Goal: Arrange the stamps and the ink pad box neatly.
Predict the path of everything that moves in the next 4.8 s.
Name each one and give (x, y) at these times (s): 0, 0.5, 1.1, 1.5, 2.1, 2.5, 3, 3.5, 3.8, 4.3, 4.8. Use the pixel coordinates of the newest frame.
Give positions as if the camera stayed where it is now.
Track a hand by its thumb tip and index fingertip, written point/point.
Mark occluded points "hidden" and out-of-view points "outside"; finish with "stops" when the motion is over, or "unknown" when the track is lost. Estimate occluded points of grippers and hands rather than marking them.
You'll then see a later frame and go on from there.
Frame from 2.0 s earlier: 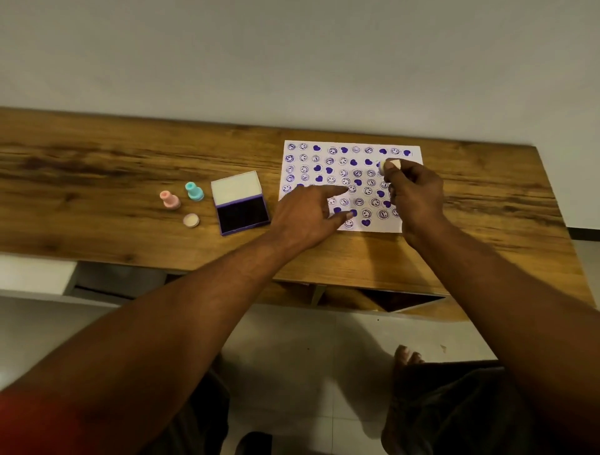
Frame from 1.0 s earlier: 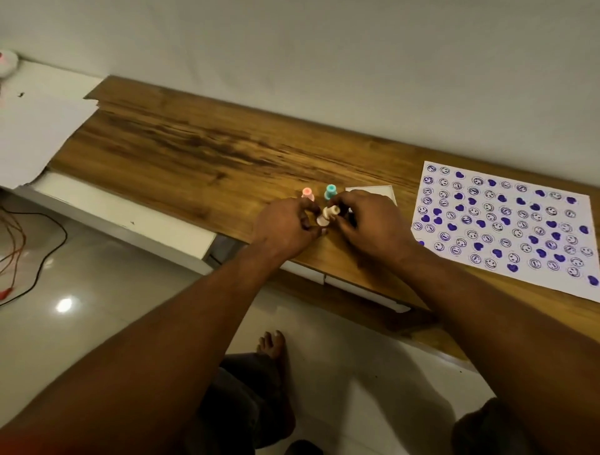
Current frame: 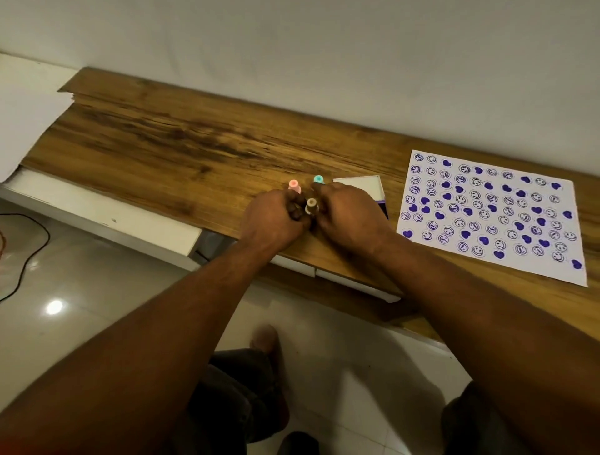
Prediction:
purple ink pad box with white lid: (364, 192) (364, 192) (360, 207) (363, 208) (364, 213) (364, 215) (361, 217) stops
left hand: (309, 215)/(304, 199) (341, 215)/(329, 200) (352, 230)/(338, 221) (355, 230)/(340, 223) (353, 230)/(341, 223) (351, 229)/(338, 219) (349, 229)/(335, 218) (350, 220)/(337, 217) (345, 218)/(338, 216) (340, 216)/(336, 214) (345, 214)/(338, 211)
right hand: (310, 207)/(310, 186) (360, 180)/(374, 158) (369, 182)/(361, 173) (371, 176)/(370, 175) (384, 197)/(370, 187) (376, 234)/(369, 220) (358, 236)/(351, 201) (355, 234)/(349, 207) (355, 231)/(344, 202) (355, 231)/(341, 204) (358, 233)/(347, 203)

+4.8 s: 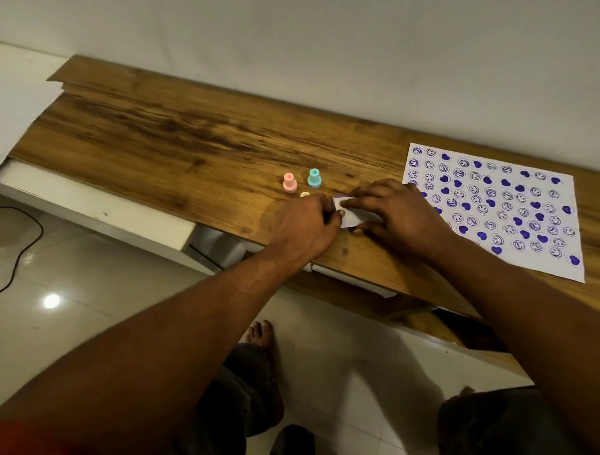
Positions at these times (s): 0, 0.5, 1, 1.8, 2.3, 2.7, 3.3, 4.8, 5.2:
purple ink pad box with white lid: (355, 212) (356, 212) (356, 210) (363, 205) (352, 190) (356, 159) (359, 152) (350, 150) (354, 146)
left hand: (341, 208)/(334, 205) (340, 207)/(332, 206) (339, 206)/(332, 204) (339, 203)/(334, 201) (338, 204)/(334, 201) (329, 182)/(331, 181) (299, 163)/(301, 161) (276, 164)/(268, 151) (277, 164)/(269, 152)
right hand: (354, 227)/(343, 197) (353, 226)/(342, 198) (354, 225)/(343, 196) (359, 200)/(386, 175) (345, 210)/(365, 170) (356, 185)/(365, 135) (362, 183)/(373, 124) (340, 173)/(358, 126) (347, 173)/(365, 125)

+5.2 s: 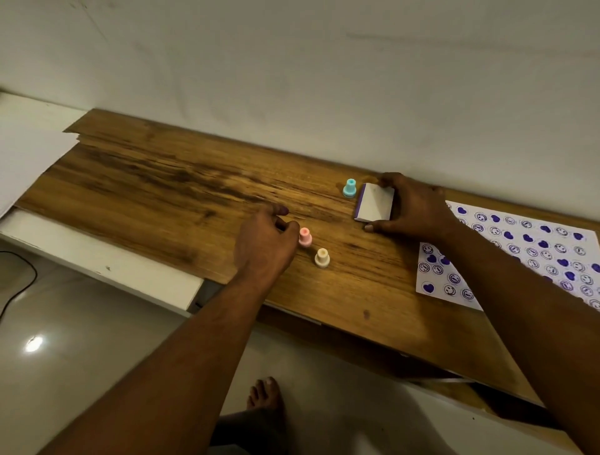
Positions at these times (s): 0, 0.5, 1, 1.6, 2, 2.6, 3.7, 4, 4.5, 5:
white stamp: (322, 257) (322, 257) (322, 257) (322, 252) (347, 194) (348, 193) (348, 193) (348, 193) (348, 193) hidden
left hand: (293, 218)/(284, 205) (293, 217)/(284, 205) (292, 218)/(282, 205) (296, 219)/(290, 209) (301, 222)/(293, 211) (294, 214)/(287, 205) (313, 215)/(305, 201) (351, 210)/(331, 193) (377, 224)/(362, 196) (386, 227)/(375, 193)
right hand: (364, 227)/(379, 178) (345, 193)/(357, 174) (343, 188)/(356, 171) (317, 258)/(319, 239) (346, 192)/(354, 188) (310, 240)/(319, 213) (424, 239)/(439, 227) (445, 252)/(459, 231) (442, 258)/(455, 223) (445, 256)/(456, 222)

